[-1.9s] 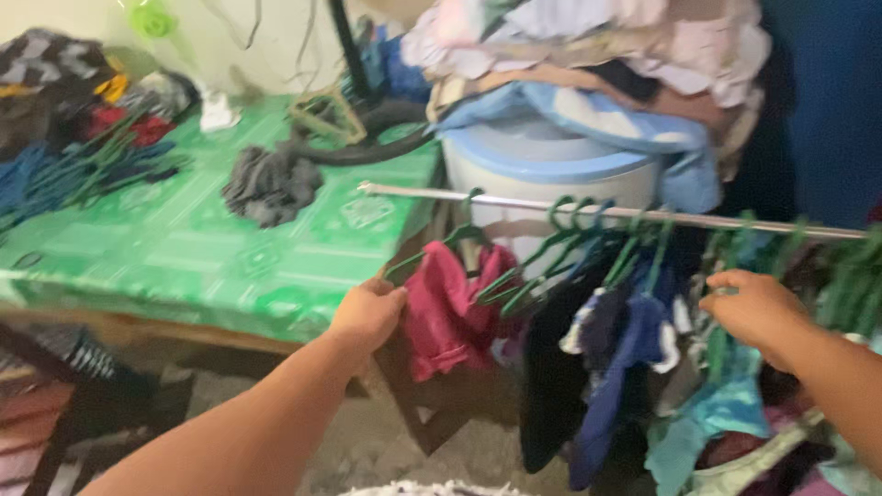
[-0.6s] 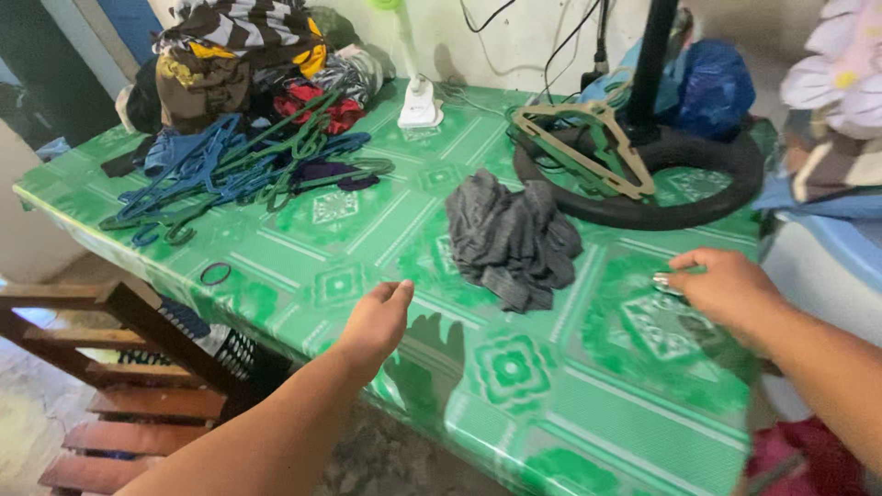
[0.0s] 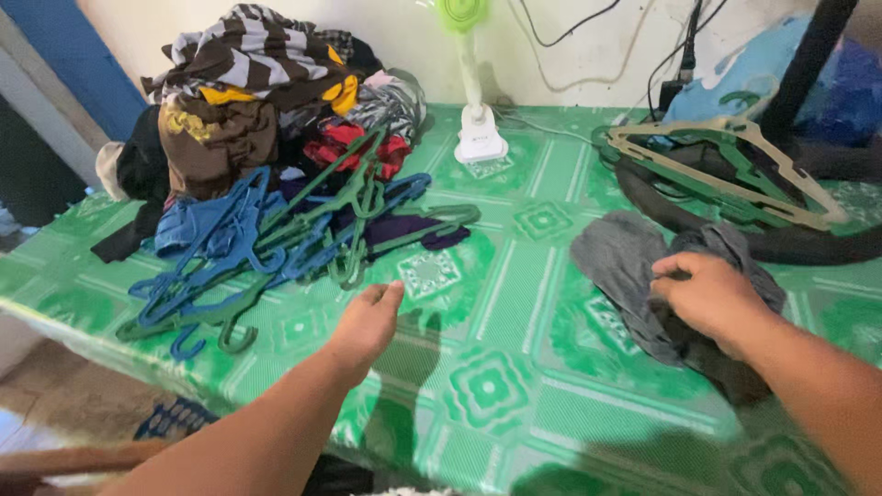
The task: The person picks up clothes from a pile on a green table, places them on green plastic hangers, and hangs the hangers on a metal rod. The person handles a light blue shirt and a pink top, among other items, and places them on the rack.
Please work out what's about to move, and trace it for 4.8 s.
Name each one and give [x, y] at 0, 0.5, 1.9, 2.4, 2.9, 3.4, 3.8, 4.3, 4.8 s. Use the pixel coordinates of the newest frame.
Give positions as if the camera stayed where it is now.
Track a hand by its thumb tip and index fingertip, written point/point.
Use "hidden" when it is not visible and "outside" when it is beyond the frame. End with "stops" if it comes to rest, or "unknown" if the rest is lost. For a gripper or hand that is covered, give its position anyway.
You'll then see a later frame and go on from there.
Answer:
brown shirt with yellow print: [218, 141] [218, 141] [218, 141] [218, 141] [202, 144] [233, 155] [260, 168] [398, 148] [400, 211]
blue garment: [196, 225] [196, 225] [196, 225] [196, 225] [196, 225] [196, 225] [196, 225] [196, 225] [223, 228]
bunch of blue and green hangers: [283, 248] [286, 246] [290, 218] stops
left hand: [398, 285]/[395, 291] [372, 256]/[355, 254] [266, 200]/[251, 192] [243, 181]/[215, 186] [221, 154]/[218, 163] [307, 194]/[318, 175] [342, 196]/[361, 176] [290, 228]/[287, 204] [241, 217]/[233, 216]
right hand: [652, 288]/[657, 272] [608, 278]/[615, 270] [481, 243]/[484, 247] [459, 255]/[461, 258] [448, 247]/[450, 248] [418, 231]/[423, 240] [366, 219]/[372, 213] [460, 122]/[436, 111] [450, 156]/[434, 161]

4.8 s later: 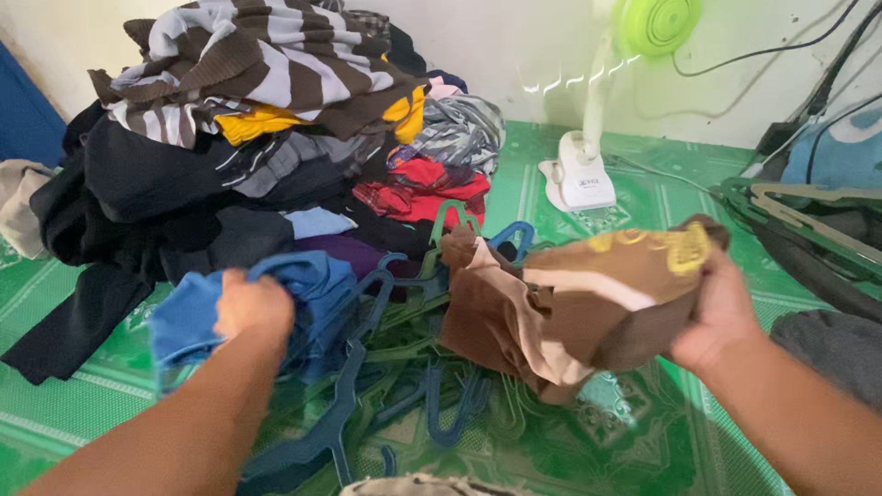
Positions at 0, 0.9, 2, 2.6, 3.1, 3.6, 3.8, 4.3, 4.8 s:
brown shirt with yellow print: [586, 306] [602, 337] [723, 402] [779, 421] [656, 360] stops
blue garment: [255, 314] [605, 228] [747, 330] [804, 348] [764, 345] [774, 340] stops
yellow knit garment: [256, 124] [256, 124] [256, 124] [256, 124] [256, 124] [256, 124] [256, 124] [266, 144] [309, 146]
bunch of blue and green hangers: [407, 365] [401, 365] [469, 330] [510, 327] [491, 331] [490, 342] [491, 345] [480, 331] [480, 331]
left hand: [264, 278]/[246, 273] [522, 345]/[480, 249] [468, 354]/[418, 299] [474, 311]/[414, 294] [431, 264]/[387, 263] [343, 201]/[288, 191] [321, 179]/[264, 166] [308, 153]/[275, 142] [335, 179]/[338, 192]
right hand: [684, 231]/[631, 227] [677, 238]/[644, 234] [857, 288]/[816, 304] outside [698, 312]/[736, 258] [579, 321]/[588, 276] [571, 318]/[579, 280] [570, 313]/[580, 289] [563, 314]/[578, 295]

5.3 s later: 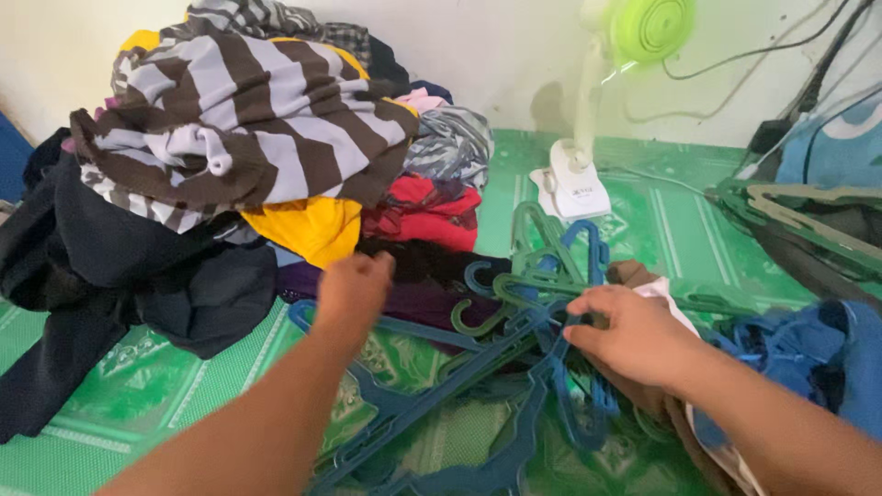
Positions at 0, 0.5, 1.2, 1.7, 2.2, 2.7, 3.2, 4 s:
brown and white striped sweater: [248, 124] [260, 111] [369, 194] [508, 334] [503, 336] [502, 336] [561, 307] [825, 326]
yellow knit garment: [310, 227] [310, 227] [310, 227] [310, 227] [310, 227] [338, 151] [363, 152] [810, 342]
zebra-print garment: [145, 203] [145, 203] [145, 203] [145, 203] [145, 203] [204, 157] [253, 138] [618, 370]
left hand: [388, 257]/[381, 278] [308, 162]/[234, 138] [440, 231]/[461, 235] [381, 213]/[366, 217] [308, 219]/[313, 210] [335, 212]/[320, 207] [340, 187]/[349, 204] [644, 217]/[634, 246]
right hand: [565, 334]/[574, 311] [564, 325]/[575, 308] [541, 344]/[541, 282] [546, 379]/[540, 340] [551, 392]/[550, 367] [548, 390]/[543, 354] [581, 311]/[579, 294] outside/[785, 228]

